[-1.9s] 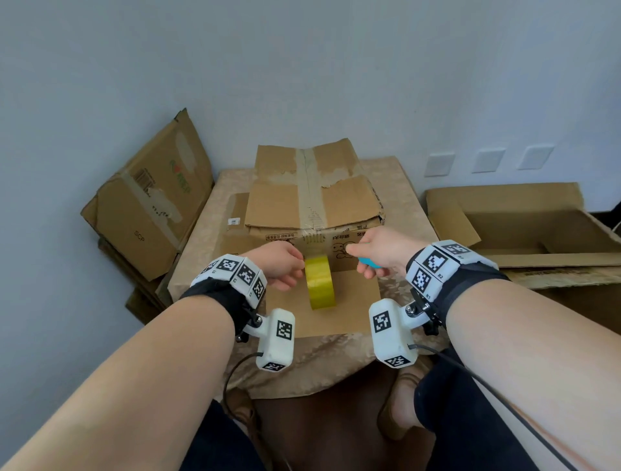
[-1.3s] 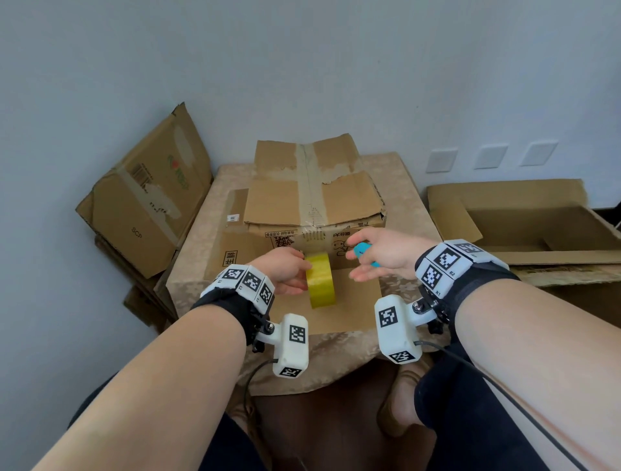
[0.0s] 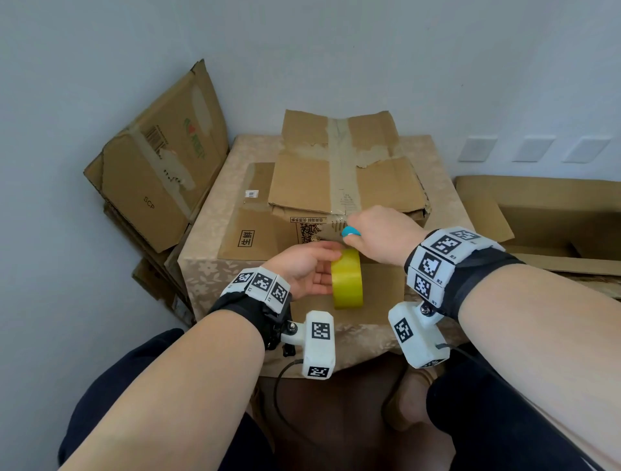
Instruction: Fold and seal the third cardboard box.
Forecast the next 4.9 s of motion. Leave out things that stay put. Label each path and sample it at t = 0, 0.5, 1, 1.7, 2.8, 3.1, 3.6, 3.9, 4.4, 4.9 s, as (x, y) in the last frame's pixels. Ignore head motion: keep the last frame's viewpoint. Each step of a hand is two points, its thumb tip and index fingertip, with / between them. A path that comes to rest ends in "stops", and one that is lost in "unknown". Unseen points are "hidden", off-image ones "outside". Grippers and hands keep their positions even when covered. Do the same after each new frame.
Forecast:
yellow tape roll: (346, 278) (342, 280) (339, 281) (333, 290) (348, 291) (321, 285) (225, 250) (201, 233) (184, 222) (195, 232)
small blue cutter: (350, 232) (343, 237) (364, 243) (377, 237) (380, 236) (347, 238) (303, 222) (298, 202) (319, 189) (400, 193)
left hand: (340, 257)/(348, 250) (339, 254)/(347, 251) (338, 254)/(343, 252) (337, 263)/(345, 258) (353, 268)/(355, 242) (321, 274)/(329, 244) (219, 237)/(219, 226) (193, 226)/(214, 234) (227, 228)/(228, 216) (352, 198)/(341, 175)
right hand: (344, 234)/(355, 232) (336, 237)/(343, 230) (366, 238)/(370, 238) (363, 247)/(359, 250) (355, 251)/(357, 252) (321, 244)/(327, 246) (282, 226)/(293, 237) (283, 207)/(274, 197) (305, 184)/(297, 182) (383, 188)/(380, 186)

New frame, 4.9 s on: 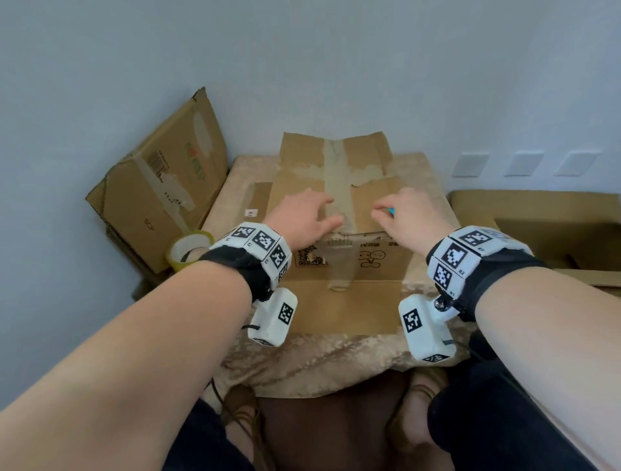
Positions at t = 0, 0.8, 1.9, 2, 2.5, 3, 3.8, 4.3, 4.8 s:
left hand: (345, 217)/(334, 195) (355, 253)/(343, 201) (357, 247)/(348, 200) (356, 248)/(346, 200) (353, 257)/(351, 206) (338, 271)/(340, 216) (324, 284)/(339, 231) (323, 284)/(354, 243) (317, 281)/(353, 249)
right hand: (374, 207)/(373, 205) (355, 221)/(367, 214) (356, 222)/(368, 215) (355, 222)/(367, 215) (357, 222)/(367, 217) (360, 220)/(365, 214) stops

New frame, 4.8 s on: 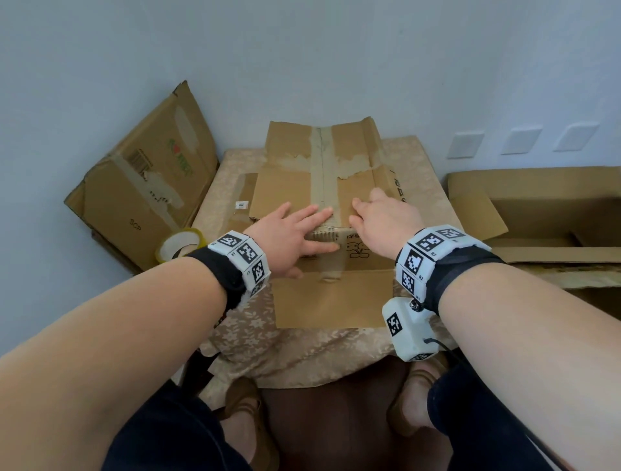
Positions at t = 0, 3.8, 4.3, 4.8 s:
left hand: (306, 273)/(341, 239) (336, 166)/(319, 169) (334, 222)/(329, 210) (271, 205)/(265, 199)
right hand: (351, 210)/(357, 200) (364, 177)/(360, 175) (363, 216)/(364, 209) (360, 231)/(376, 225)

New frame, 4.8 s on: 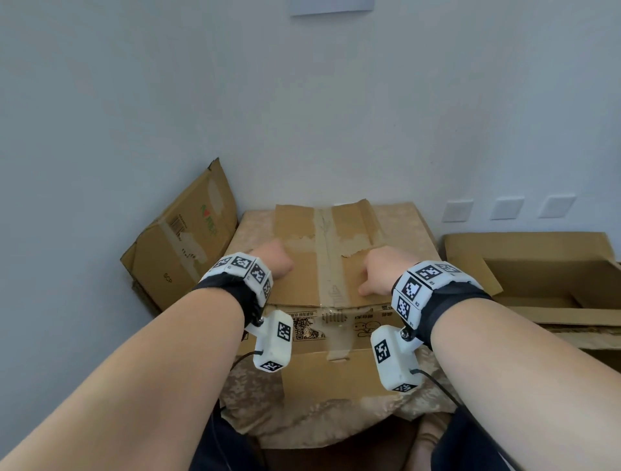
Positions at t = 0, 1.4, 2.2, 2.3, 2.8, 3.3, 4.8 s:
brown cardboard box with black print: (332, 289) (363, 279) (372, 201) (382, 177) (372, 229) (347, 236) (354, 189)
left hand: (287, 265)/(281, 259) (277, 307)/(276, 312) (297, 158)/(298, 150) (301, 135)/(303, 127) (331, 197)/(346, 191) (342, 272)/(325, 265) (308, 210)/(315, 209)
right hand: (361, 289)/(375, 284) (351, 270)/(378, 281) (416, 175)/(429, 215) (427, 179)/(438, 214) (449, 201)/(456, 222) (415, 243)/(410, 228) (395, 230)/(419, 196)

